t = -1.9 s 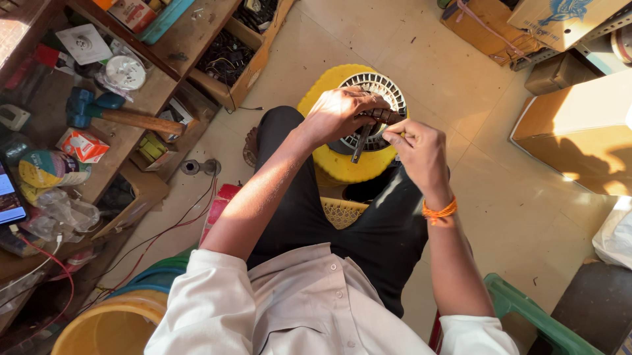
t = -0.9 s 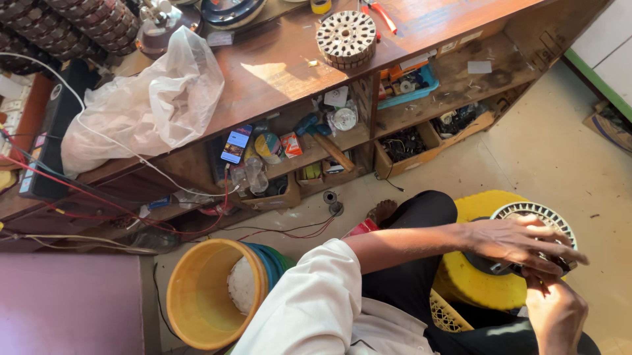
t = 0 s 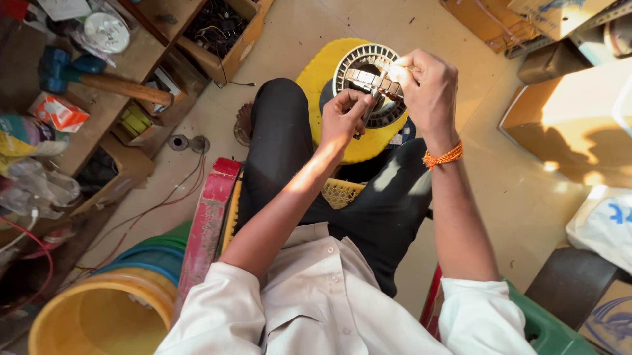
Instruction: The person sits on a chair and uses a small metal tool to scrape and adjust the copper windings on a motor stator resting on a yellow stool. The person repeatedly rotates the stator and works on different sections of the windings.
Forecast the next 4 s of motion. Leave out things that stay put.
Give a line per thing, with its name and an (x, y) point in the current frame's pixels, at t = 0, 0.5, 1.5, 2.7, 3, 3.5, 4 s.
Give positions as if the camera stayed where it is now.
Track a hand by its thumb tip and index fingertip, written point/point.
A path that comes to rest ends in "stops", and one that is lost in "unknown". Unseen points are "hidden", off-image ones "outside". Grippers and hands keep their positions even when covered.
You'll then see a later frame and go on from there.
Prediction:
left hand: (373, 91)/(374, 98) (379, 91)/(372, 97) (380, 100)/(394, 77) (379, 85)/(377, 94) (378, 90)/(370, 81) (380, 102)/(394, 79) (380, 102)/(393, 85)
right hand: (399, 65)/(400, 64) (411, 49)/(414, 51) (382, 119)/(383, 117) (401, 61)/(404, 59) (415, 61)/(419, 62) (406, 96)/(409, 96) (402, 93)/(405, 94)

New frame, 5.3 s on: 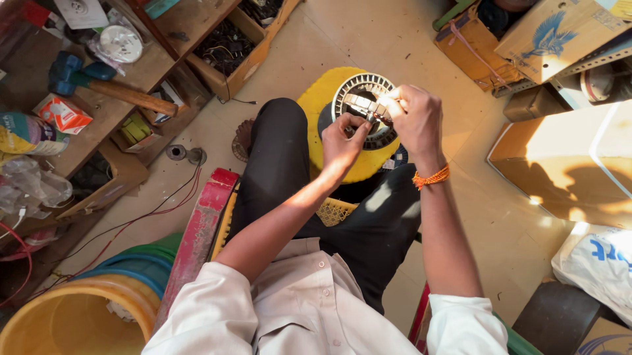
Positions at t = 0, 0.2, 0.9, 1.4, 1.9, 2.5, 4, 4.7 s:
motor stator with shaft and copper windings: (370, 106) (374, 110) (376, 116) (372, 116) (375, 121) (369, 109) (372, 117) (375, 112)
left hand: (369, 122)/(366, 124) (373, 119)/(365, 123) (379, 128)/(393, 96) (383, 130)/(397, 110) (372, 128)/(394, 117) (366, 125)/(360, 124) (382, 126)/(390, 111) (358, 141)/(372, 135)
right hand: (389, 97)/(393, 97) (393, 99)/(398, 96) (407, 112)/(410, 112) (393, 124)/(396, 126) (376, 146)/(375, 143) (388, 118)/(394, 119) (393, 129)/(395, 131) (369, 159)/(373, 157)

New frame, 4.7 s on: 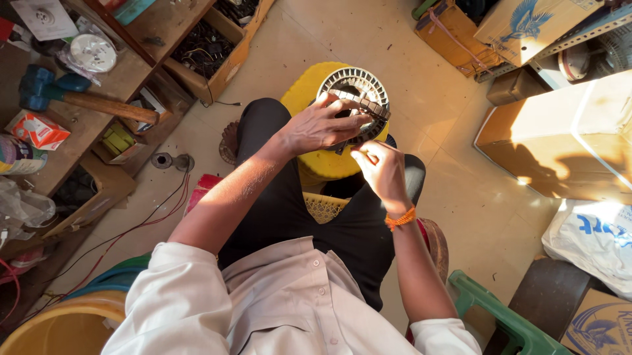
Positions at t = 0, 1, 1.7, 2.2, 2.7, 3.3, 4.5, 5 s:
left hand: (344, 136)/(357, 128) (360, 113)/(350, 117) (365, 122)/(372, 103) (365, 123)/(373, 102) (364, 122)/(375, 103) (364, 120)/(366, 103) (349, 85)/(350, 58) (217, 229)/(190, 199)
right hand: (356, 153)/(360, 150) (389, 81)/(390, 82) (387, 117)/(388, 118) (378, 124)/(378, 122) (360, 141)/(360, 139) (350, 155)/(350, 151) (332, 138)/(337, 138) (317, 127)/(321, 127)

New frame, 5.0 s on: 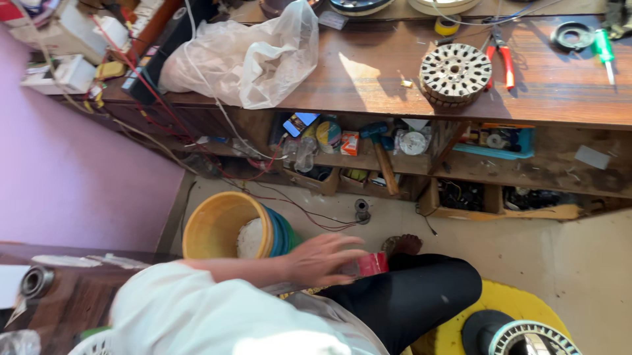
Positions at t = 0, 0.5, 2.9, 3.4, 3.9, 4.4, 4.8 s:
motor stator with shaft and copper windings: (536, 348) (536, 348) (536, 348) (536, 348) (536, 348) (536, 348) outside
blue and silver marker pen: hidden hidden (314, 136) outside outside outside outside
left hand: (354, 284)/(367, 256) (315, 289)/(321, 260) (325, 170)/(338, 170) outside outside (351, 353)/outside outside/(542, 354)

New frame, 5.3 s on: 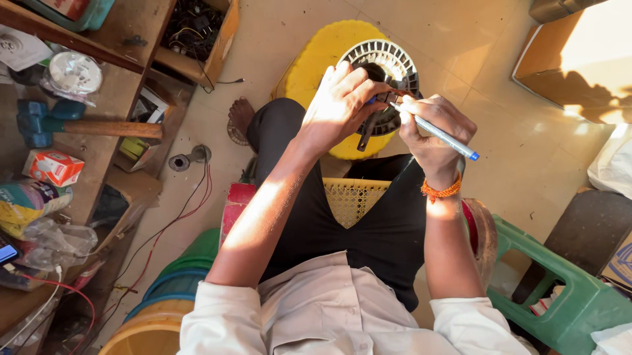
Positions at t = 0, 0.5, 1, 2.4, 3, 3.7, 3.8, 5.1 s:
motor stator with shaft and copper windings: (379, 97) (380, 96) (382, 88) (376, 81) stops
blue and silver marker pen: (434, 131) (430, 126) (484, 181) outside outside hidden hidden hidden
left hand: (383, 108)/(387, 89) (384, 105)/(385, 86) (362, 105)/(377, 78) outside outside (192, 133)/(197, 130) (200, 133)/(205, 131) (252, 166)/(248, 156)
right hand: (406, 109)/(410, 101) (403, 101)/(406, 96) (450, 157)/(458, 148) (384, 163)/(380, 157) (476, 194)/(472, 189) (457, 211)/(458, 208) (458, 210)/(460, 207) (461, 218)/(462, 218)

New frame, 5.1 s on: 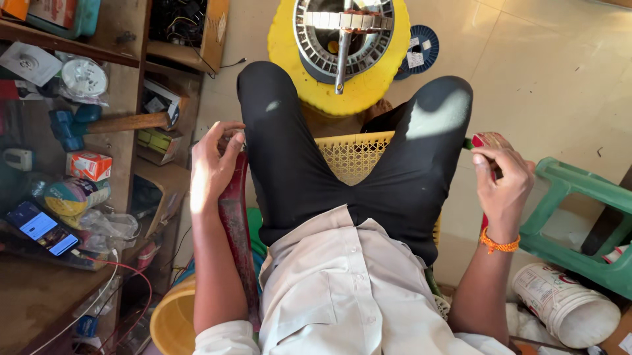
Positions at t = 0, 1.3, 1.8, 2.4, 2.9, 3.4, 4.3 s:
motor stator with shaft and copper windings: (347, 21) hidden hidden (336, 74) (339, 95) (346, 95) (346, 95)
yellow plastic stool: (339, 47) hidden hidden (340, 59) (340, 77) stops
round slotted motor housing: (344, 26) hidden hidden (334, 59) (335, 83) (340, 82) (340, 82)
right hand: (475, 156)/(476, 156) (478, 169)/(477, 172) (481, 162)/(479, 164) (475, 157)/(475, 159) (473, 150)/(473, 152) (425, 182)/(428, 176) (407, 139)/(405, 134)

